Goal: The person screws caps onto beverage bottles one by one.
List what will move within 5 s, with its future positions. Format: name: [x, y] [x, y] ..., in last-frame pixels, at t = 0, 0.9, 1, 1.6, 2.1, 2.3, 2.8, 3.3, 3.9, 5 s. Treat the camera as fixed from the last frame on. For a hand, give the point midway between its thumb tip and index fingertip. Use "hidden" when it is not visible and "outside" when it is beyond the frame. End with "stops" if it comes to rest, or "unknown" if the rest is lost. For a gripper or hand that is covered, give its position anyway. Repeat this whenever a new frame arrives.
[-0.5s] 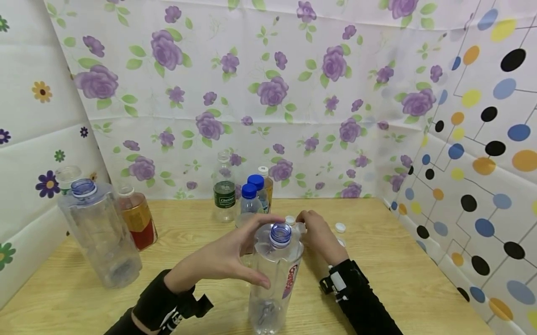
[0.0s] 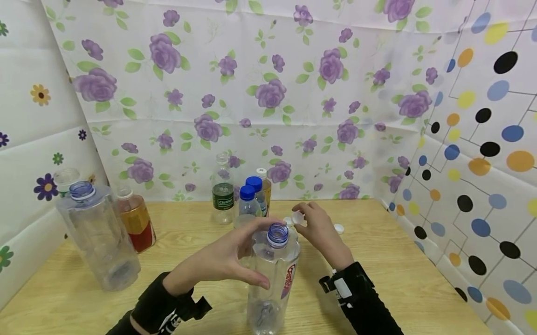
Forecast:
white bottle cap: [298, 218] [298, 202] [294, 206] [280, 226] [278, 230] [279, 230] [278, 231] [279, 230] [277, 231] [276, 237]
right hand: [291, 217] [293, 202] [291, 207] [278, 230] [278, 237] [277, 236] [277, 235] [277, 235] [277, 236] [269, 232]

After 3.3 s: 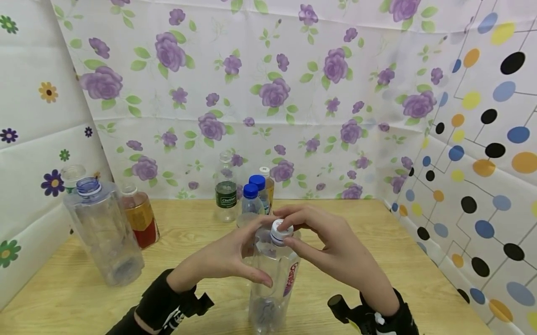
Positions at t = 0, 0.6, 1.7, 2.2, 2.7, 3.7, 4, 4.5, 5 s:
large clear bottle with red label: [274, 276] [274, 277] [274, 277] [275, 277] [275, 277] [276, 279] [276, 279] [278, 282] [230, 249]
white bottle cap: [282, 228] [281, 230] [280, 235] [282, 238] [281, 238] [282, 237] [283, 239] [286, 239] [237, 195]
left hand: [275, 243] [276, 245] [275, 242] [276, 245] [276, 245] [275, 240] [278, 247] [282, 249] [234, 213]
right hand: [281, 234] [281, 235] [272, 231] [276, 232] [276, 232] [280, 232] [280, 234] [284, 237] [290, 222]

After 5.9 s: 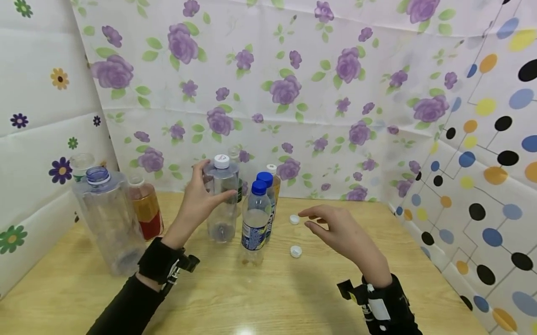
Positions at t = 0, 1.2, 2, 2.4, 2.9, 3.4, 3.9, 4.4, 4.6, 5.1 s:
large clear bluish bottle: [112, 221] [112, 221] [121, 226] [120, 225] [123, 227] [124, 230] [165, 236] [262, 262] [271, 260] [278, 262]
white bottle cap: hidden [346, 227] [346, 227] [347, 228] [345, 225] [344, 224] [343, 214] [329, 194] [319, 196] [304, 209]
left hand: [220, 175] [141, 154] [96, 177] [95, 180] [98, 181] [109, 196] [163, 201] [260, 230] [273, 228] [281, 221]
right hand: [298, 219] [337, 211] [340, 223] [337, 229] [335, 225] [334, 224] [331, 212] [321, 194] [311, 196] [298, 211]

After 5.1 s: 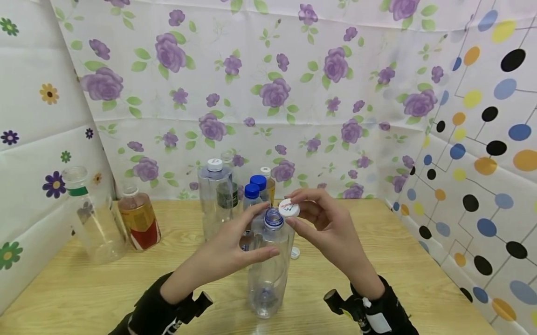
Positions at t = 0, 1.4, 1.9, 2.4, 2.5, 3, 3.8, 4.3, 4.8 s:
white bottle cap: [289, 208] [281, 214] stops
right hand: [287, 211] [273, 213] [267, 219] [276, 218] [276, 218] [272, 219] [274, 221] [277, 219] [276, 217]

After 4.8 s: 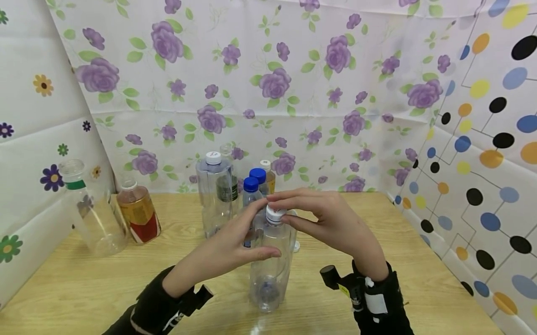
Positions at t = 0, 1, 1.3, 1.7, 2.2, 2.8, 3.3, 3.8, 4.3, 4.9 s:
large clear bluish bottle: [271, 260] [271, 259] [271, 260] [271, 260] [270, 262] [271, 266] [271, 264] [271, 266] [271, 267] [261, 267]
white bottle cap: [275, 213] [275, 215] [274, 216] [274, 215] [272, 218] [273, 224] [272, 220] [274, 224] [273, 224] [267, 228]
left hand: [272, 219] [272, 219] [272, 219] [274, 220] [272, 222] [273, 226] [276, 226] [272, 227] [274, 228] [267, 232]
right hand: [275, 213] [273, 212] [273, 212] [272, 211] [270, 213] [271, 219] [268, 217] [273, 219] [271, 221] [267, 224]

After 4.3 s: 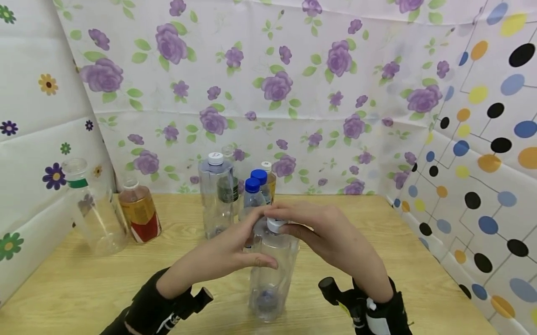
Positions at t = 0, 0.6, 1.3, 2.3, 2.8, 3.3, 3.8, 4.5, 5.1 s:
large clear bluish bottle: [272, 267] [264, 266] [205, 230] [217, 228] stops
white bottle cap: [275, 224] [269, 228] [210, 185] stops
clear wide-mouth bottle with green label: [94, 208] [94, 208] [94, 208] [94, 208] [94, 208] [94, 208] [92, 212] [62, 174] [193, 224]
left hand: [276, 228] [269, 232] [211, 195] [212, 192] [133, 166] [74, 173] [83, 185] [68, 151] unknown
right hand: [274, 221] [270, 225] [298, 199] [307, 200] [308, 201] [321, 220] [326, 224] [328, 226] [328, 228]

